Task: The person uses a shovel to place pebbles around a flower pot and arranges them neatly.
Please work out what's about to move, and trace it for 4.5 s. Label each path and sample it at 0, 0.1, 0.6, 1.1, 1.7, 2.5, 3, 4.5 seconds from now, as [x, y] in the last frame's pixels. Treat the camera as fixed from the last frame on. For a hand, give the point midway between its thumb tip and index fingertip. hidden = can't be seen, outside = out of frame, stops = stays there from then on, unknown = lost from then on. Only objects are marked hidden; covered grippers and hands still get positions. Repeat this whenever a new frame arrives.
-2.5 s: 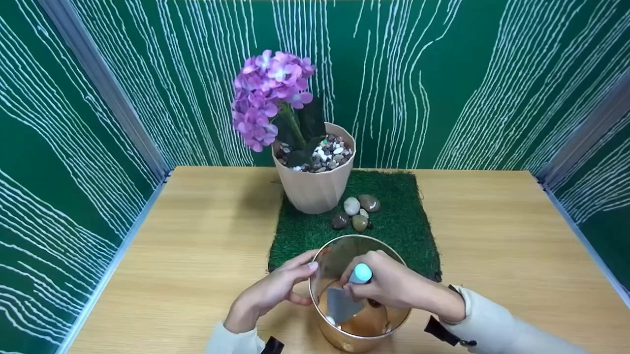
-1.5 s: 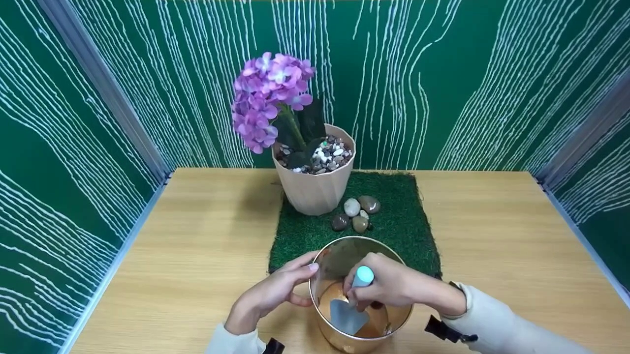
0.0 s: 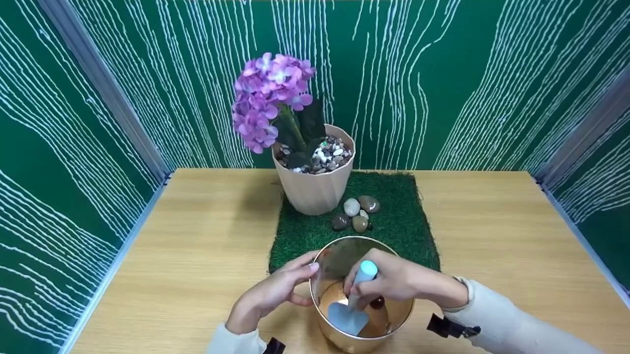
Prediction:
light blue shovel: [353, 305] [354, 302] [360, 298] [367, 293] [372, 289] [378, 281] [389, 260] [411, 217]
small white pebble: hidden hidden hidden [342, 327] [343, 326] [346, 317] [353, 289] [370, 232]
right hand: [361, 292] [362, 288] [372, 275] [384, 267] [394, 260] [404, 251] [417, 230] [444, 191]

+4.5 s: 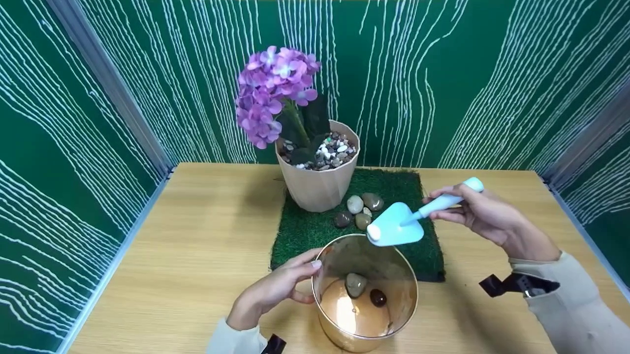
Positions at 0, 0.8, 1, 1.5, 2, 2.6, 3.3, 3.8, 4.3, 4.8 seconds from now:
light blue shovel: [415, 216] [426, 202] [427, 203] [416, 210] [411, 210] [412, 207] [426, 194] [424, 197] [410, 222] [388, 246]
small white pebble: [374, 232] [388, 206] [388, 206] [383, 210] [380, 212] stops
right hand: [450, 191] [463, 181] [461, 185] [448, 194] [440, 198] [438, 194] [460, 178] [464, 179] [448, 198] [407, 242]

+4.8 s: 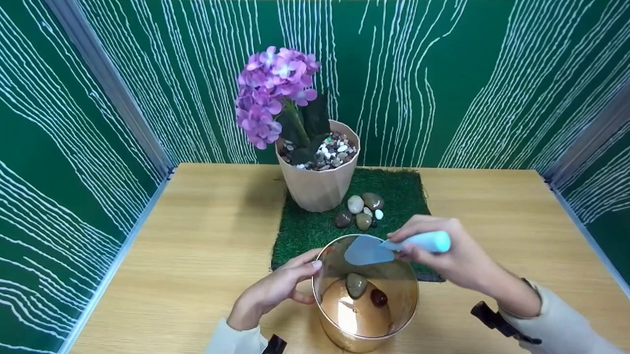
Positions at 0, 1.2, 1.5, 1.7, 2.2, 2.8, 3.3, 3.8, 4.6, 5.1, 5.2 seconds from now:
light blue shovel: [389, 246] [369, 274] [369, 278] [369, 282] [366, 297] [366, 298] [363, 301] [364, 299] [363, 297] [366, 293] [368, 294]
large gray-beige pebble: [356, 285] [354, 287] [356, 300] [358, 309] [358, 329] [360, 332] [361, 335] [359, 334] [352, 330] stops
right hand: [407, 242] [371, 281] [374, 285] [373, 288] [373, 293] [373, 288] [371, 298] [372, 291] [371, 278] [378, 270] [379, 270]

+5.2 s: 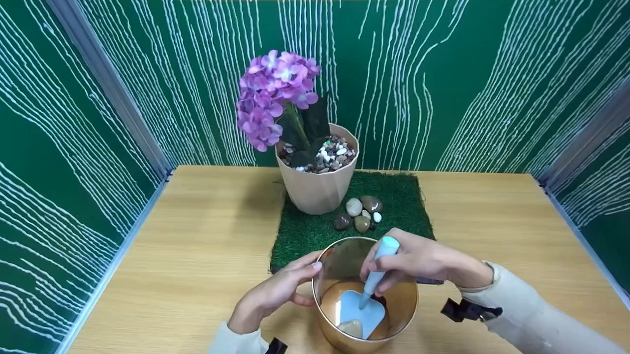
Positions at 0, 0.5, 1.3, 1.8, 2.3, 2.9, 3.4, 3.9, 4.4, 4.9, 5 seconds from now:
light blue shovel: [367, 295] [370, 295] [379, 290] [383, 289] [386, 287] [393, 270] [403, 246] [416, 220] [418, 203] [409, 196] [407, 196]
large gray-beige pebble: [350, 329] [352, 330] [354, 326] [358, 324] [357, 321] [361, 299] [367, 268] [378, 233] [380, 209] [372, 196] [371, 196]
right hand: [378, 271] [381, 269] [399, 259] [407, 254] [410, 252] [421, 238] [434, 216] [450, 195] [453, 180] [441, 180] [438, 181]

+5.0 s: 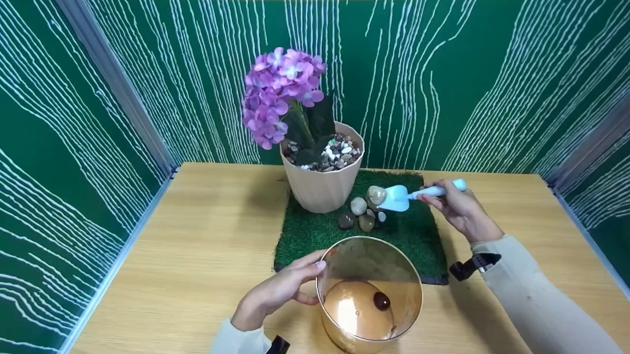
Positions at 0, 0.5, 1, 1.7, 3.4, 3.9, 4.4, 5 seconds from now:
light blue shovel: [412, 196] [403, 191] [395, 190] [397, 184] [414, 248] [398, 272] [388, 282] [385, 295]
large gray-beige pebble: [376, 195] [373, 186] [365, 187] [360, 191] stops
glossy dark red pebble: [382, 301] [382, 301] [382, 301] [382, 301] [382, 301] [382, 301] [382, 301] [385, 315]
right hand: [444, 181] [435, 179] [421, 180] [421, 174] [442, 233] [408, 272] [393, 289] [389, 305]

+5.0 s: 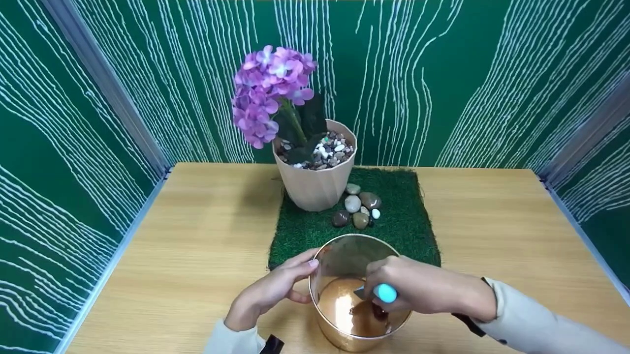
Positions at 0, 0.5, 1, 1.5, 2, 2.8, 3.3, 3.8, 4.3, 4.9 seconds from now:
light blue shovel: [378, 292] [377, 302] [372, 307] [369, 298] [372, 294] [382, 288] [388, 287] [393, 286] [404, 259] [421, 219]
glossy dark red pebble: [379, 312] [369, 333] [364, 334] [358, 336] [354, 334] [360, 330] [363, 329] [365, 325] [369, 288] [381, 235]
right hand: [382, 301] [383, 309] [376, 313] [377, 289] [387, 272] [405, 259] [414, 253] [418, 252] [435, 227] [456, 195]

